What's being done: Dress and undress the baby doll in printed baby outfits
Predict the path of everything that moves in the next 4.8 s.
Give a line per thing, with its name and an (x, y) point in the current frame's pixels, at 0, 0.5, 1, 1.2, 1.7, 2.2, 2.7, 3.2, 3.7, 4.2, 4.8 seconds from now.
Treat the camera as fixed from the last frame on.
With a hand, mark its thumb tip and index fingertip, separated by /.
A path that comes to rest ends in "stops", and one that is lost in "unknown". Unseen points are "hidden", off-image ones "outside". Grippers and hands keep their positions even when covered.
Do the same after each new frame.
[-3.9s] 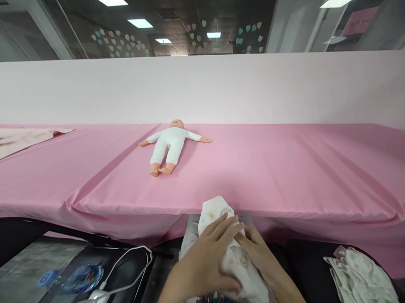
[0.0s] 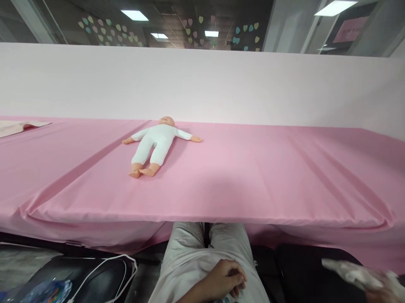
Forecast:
white printed baby shirt: (336, 224) (322, 168) (274, 174) (274, 174) (270, 173) (229, 131) (200, 140) (188, 144) (200, 144) (213, 141) (199, 135)
left hand: (248, 278)/(244, 283) (248, 276)/(243, 282) (248, 279)/(245, 287) (247, 279)/(245, 289) (248, 279)/(245, 289) (228, 149)/(226, 139) (209, 121)/(211, 108) (200, 124)/(203, 119) (198, 130)/(196, 131) (214, 122)/(210, 122) (190, 108)/(189, 115)

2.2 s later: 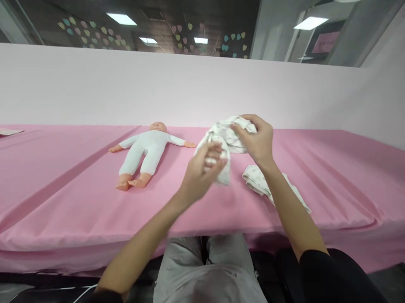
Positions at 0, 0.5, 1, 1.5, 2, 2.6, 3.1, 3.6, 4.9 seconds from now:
white printed baby shirt: (225, 139) (195, 148) (183, 153) (192, 150) (207, 146) (194, 147) (196, 146) (202, 144) (209, 182)
left hand: (226, 160)/(223, 149) (204, 129)/(206, 115) (194, 132)/(197, 126) (193, 138)/(191, 139) (209, 129)/(205, 129) (184, 115)/(183, 123) (170, 116)/(177, 115) (170, 116)/(175, 110) (173, 141)/(169, 136)
right hand: (236, 126)/(237, 121) (200, 120)/(201, 111) (192, 126)/(193, 119) (207, 116)/(212, 116) (208, 111)/(214, 114) (208, 134)/(202, 130) (222, 126)/(216, 124) (229, 120)/(224, 118) (238, 135)/(245, 138)

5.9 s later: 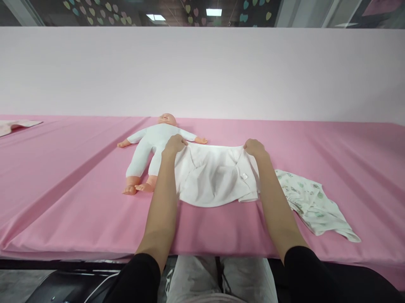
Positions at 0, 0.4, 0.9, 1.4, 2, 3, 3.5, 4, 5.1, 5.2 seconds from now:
baby doll with white body: (158, 139) (158, 139) (158, 139) (158, 139) (158, 139) (160, 137) (158, 139) (164, 136) (214, 157) (216, 157)
white printed baby shirt: (215, 174) (216, 165) (216, 167) (217, 167) (216, 165) (212, 165) (185, 174) stops
left hand: (180, 146)/(187, 145) (183, 143)/(188, 140) (188, 147)/(193, 143) (195, 152)/(197, 149) (190, 150)/(190, 147) (152, 138)/(147, 137) (148, 142)/(139, 142) (151, 133)/(148, 133) (209, 156)/(203, 160) (210, 158)/(205, 160)
right hand: (249, 148)/(244, 148) (247, 146)/(242, 143) (248, 150)/(244, 148) (247, 154)/(243, 152) (249, 153)/(245, 147) (240, 139)/(242, 129) unknown

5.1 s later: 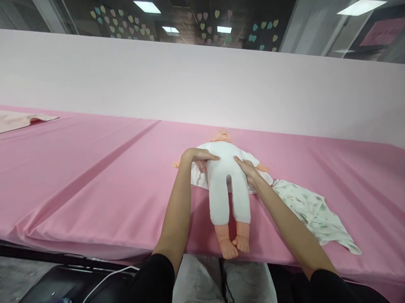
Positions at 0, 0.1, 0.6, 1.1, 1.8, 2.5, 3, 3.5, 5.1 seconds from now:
white printed baby shirt: (200, 178) (200, 178) (200, 178) (197, 172) (205, 173) (201, 171) (198, 163) (202, 172) (203, 170)
left hand: (223, 162)/(214, 165) (223, 164)/(216, 166) (213, 163)/(208, 161) (189, 159)/(194, 145) (206, 158)/(194, 150) (200, 144)/(203, 139) (217, 144)/(223, 138) (205, 144)/(203, 138) (210, 140)/(208, 143)
right hand: (233, 157)/(233, 161) (234, 158)/(233, 162) (237, 160)/(239, 159) (199, 161)/(193, 149) (210, 143)/(214, 136) (204, 151)/(201, 148) unknown

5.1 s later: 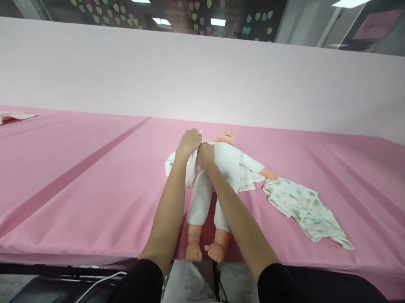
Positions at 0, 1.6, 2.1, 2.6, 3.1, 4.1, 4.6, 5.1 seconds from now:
baby doll with white body: (220, 163) (219, 161) (221, 160) (220, 161) (217, 163) (213, 166) stops
white printed baby shirt: (191, 168) (198, 163) (199, 162) (200, 161) (194, 151) (191, 155) (200, 153) (199, 153)
left hand: (200, 136)/(199, 140) (206, 139)/(210, 139) unknown
right hand: (202, 149)/(200, 148) (226, 148)/(239, 147) (226, 147)/(238, 144) (222, 147)/(233, 143) (221, 147)/(233, 142) (211, 150)/(226, 144) unknown

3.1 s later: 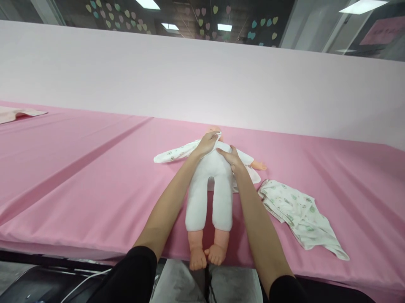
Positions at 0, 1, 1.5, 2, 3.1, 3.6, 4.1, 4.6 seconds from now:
baby doll with white body: (213, 164) (209, 168) (209, 169) (209, 170) (205, 165) (202, 164) (202, 165) (203, 167)
white printed baby shirt: (190, 151) (187, 156) (195, 154) (195, 154) (198, 157) (192, 157) (197, 152) (198, 152)
left hand: (217, 135)/(223, 134) (213, 136)/(216, 137) (221, 150)/(223, 146) (225, 147)/(229, 147) (227, 156)/(225, 152) (224, 152)/(228, 143) (223, 151)/(230, 143) (227, 152)/(233, 147)
right hand: (217, 148)/(231, 145) (207, 152)/(223, 146) unknown

